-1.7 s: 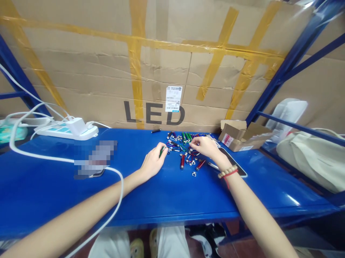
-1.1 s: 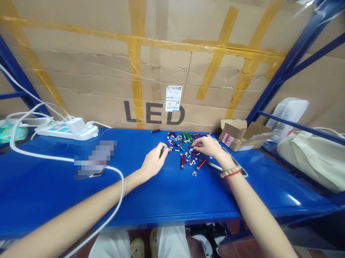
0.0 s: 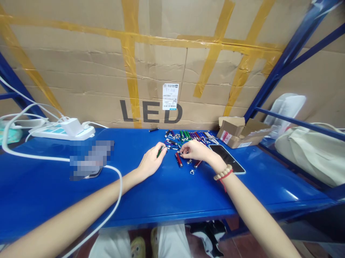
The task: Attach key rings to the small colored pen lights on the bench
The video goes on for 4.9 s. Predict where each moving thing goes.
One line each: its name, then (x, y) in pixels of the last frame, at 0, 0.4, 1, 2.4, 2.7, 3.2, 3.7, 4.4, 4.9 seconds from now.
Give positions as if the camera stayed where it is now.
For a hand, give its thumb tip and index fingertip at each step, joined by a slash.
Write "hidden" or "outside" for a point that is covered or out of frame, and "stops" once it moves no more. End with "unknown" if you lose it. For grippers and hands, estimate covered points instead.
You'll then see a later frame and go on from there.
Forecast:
green pen light: (160, 152) (159, 152) (161, 151) (168, 153) (168, 155) (169, 153) (161, 151) stops
left hand: (166, 148)/(166, 151) (166, 148)/(166, 150) (168, 149)/(169, 150) (170, 155)/(172, 154) (169, 156)/(169, 159) (170, 156)/(171, 160) (166, 148)/(167, 150) (167, 149)/(165, 149) (169, 150)/(169, 153)
right hand: (182, 156)/(181, 155) (184, 151)/(180, 151) (178, 144)/(172, 142) (172, 152)/(174, 154) (170, 155)/(172, 161) (169, 153)/(174, 162) (180, 137)/(181, 147) (183, 159)/(185, 157) (187, 162)/(187, 159)

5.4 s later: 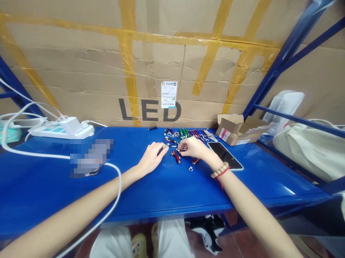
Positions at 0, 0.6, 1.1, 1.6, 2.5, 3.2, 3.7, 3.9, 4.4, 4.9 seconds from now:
green pen light: (160, 150) (161, 151) (164, 150) (164, 151) (166, 152) (166, 156) (167, 155) (166, 155) stops
left hand: (168, 148)/(166, 153) (169, 149)/(164, 156) (168, 150)/(166, 153) (169, 152)/(169, 151) (170, 153)/(169, 152) (169, 157)/(167, 156) (169, 156)/(167, 155) (170, 155)/(168, 154) (170, 152)/(167, 154) (170, 152)/(167, 154)
right hand: (181, 153)/(179, 151) (178, 146)/(177, 147) (170, 150)/(169, 149) (171, 148)/(169, 149) (170, 149)/(171, 153) (168, 152)/(172, 158) (168, 152)/(172, 157) (168, 151)/(173, 157) (179, 156)/(186, 157) (189, 172)/(184, 166)

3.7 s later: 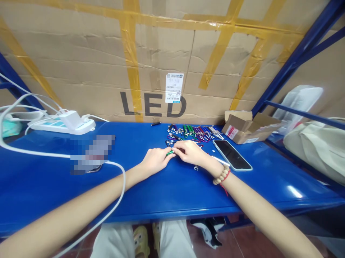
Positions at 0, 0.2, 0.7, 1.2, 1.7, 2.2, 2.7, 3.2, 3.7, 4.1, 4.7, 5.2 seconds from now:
green pen light: (170, 153) (170, 152) (169, 150) (168, 151) (168, 150) (169, 150) (168, 149) (167, 147) (169, 146) (171, 151) (170, 149) (161, 144)
left hand: (174, 154)/(171, 152) (174, 153)/(171, 151) (174, 150)/(171, 152) (175, 150)/(171, 152) (175, 150)/(171, 153) (175, 150)/(172, 152) (174, 150)/(174, 148) (173, 147)/(172, 146) (172, 149)/(174, 147) (172, 153)/(173, 154) (173, 150)/(173, 151) (167, 142)/(166, 145)
right hand: (172, 149)/(176, 155) (173, 149)/(178, 155) (185, 154)/(191, 155) (195, 171)/(189, 165) (186, 152)/(186, 149) (184, 138)/(181, 137) (172, 146)/(172, 146) (173, 144)/(172, 143) (173, 145)/(174, 146) (174, 151)/(178, 158) (173, 146)/(179, 156) (194, 139)/(200, 147)

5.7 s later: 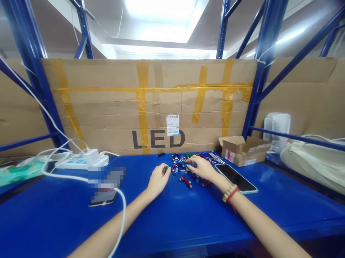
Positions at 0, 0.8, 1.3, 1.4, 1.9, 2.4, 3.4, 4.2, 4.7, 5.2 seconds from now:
green pen light: (165, 170) (164, 175) (161, 167) (160, 168) (166, 173) (170, 170) (173, 174) (177, 178) (178, 175) (177, 174)
left hand: (170, 167)/(169, 173) (167, 168)/(163, 175) (164, 167)/(159, 174) (163, 166)/(158, 174) (170, 170)/(167, 176) (173, 171)/(172, 173) (176, 176)/(178, 176) (179, 181)/(178, 182) (180, 177)/(180, 178) (180, 176)/(181, 174)
right hand: (188, 165)/(186, 163) (195, 160)/(192, 160) (173, 160)/(173, 158) (172, 160)/(172, 158) (181, 160)/(179, 159) (174, 166)/(173, 167) (178, 172)/(179, 173) (178, 176)/(185, 186) (180, 174)/(185, 182) (181, 174)/(181, 174)

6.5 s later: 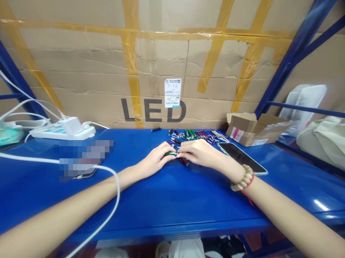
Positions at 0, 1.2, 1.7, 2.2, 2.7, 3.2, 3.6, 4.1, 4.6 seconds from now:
green pen light: (171, 153) (161, 147) (161, 146) (164, 148) (167, 150) (169, 150) (171, 152) stops
silver key ring cap: hidden hidden hidden (186, 146) (171, 148) (172, 144) (173, 148) stops
left hand: (176, 155)/(177, 154) (168, 146)/(166, 144) (167, 143)/(163, 143) (169, 143)/(167, 143) (176, 155)/(171, 153) (173, 152)/(175, 150) (175, 158)/(175, 156) (175, 156)/(177, 154) (175, 155)/(176, 159)
right hand: (178, 155)/(186, 161) (189, 136)/(191, 139) (188, 142)/(189, 143) (186, 145)/(188, 146) (172, 143)/(170, 146) (171, 147)/(169, 146) (173, 152)/(167, 152) stops

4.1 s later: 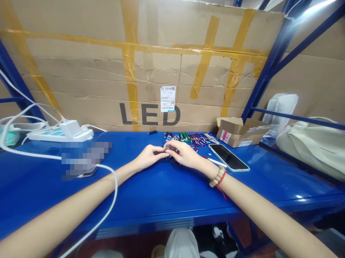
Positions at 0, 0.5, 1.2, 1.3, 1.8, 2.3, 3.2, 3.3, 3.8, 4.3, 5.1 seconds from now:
left hand: (169, 155)/(171, 154) (169, 155)/(171, 158) (169, 158)/(167, 160) (168, 158)/(166, 160) (169, 158)/(169, 158) (170, 160)/(168, 160) (171, 156)/(169, 155) (171, 157)/(169, 156) (169, 157)/(168, 157) (169, 156)/(170, 157) (169, 151)/(169, 150)
right hand: (167, 151)/(164, 151) (168, 152)/(165, 152) (169, 152)/(165, 153) (169, 153)/(164, 152) (169, 152)/(165, 152) (166, 157)/(164, 158) (169, 145)/(166, 148) (168, 147)/(165, 151) (166, 151)/(164, 150) (166, 152)/(164, 150) (172, 141)/(169, 138)

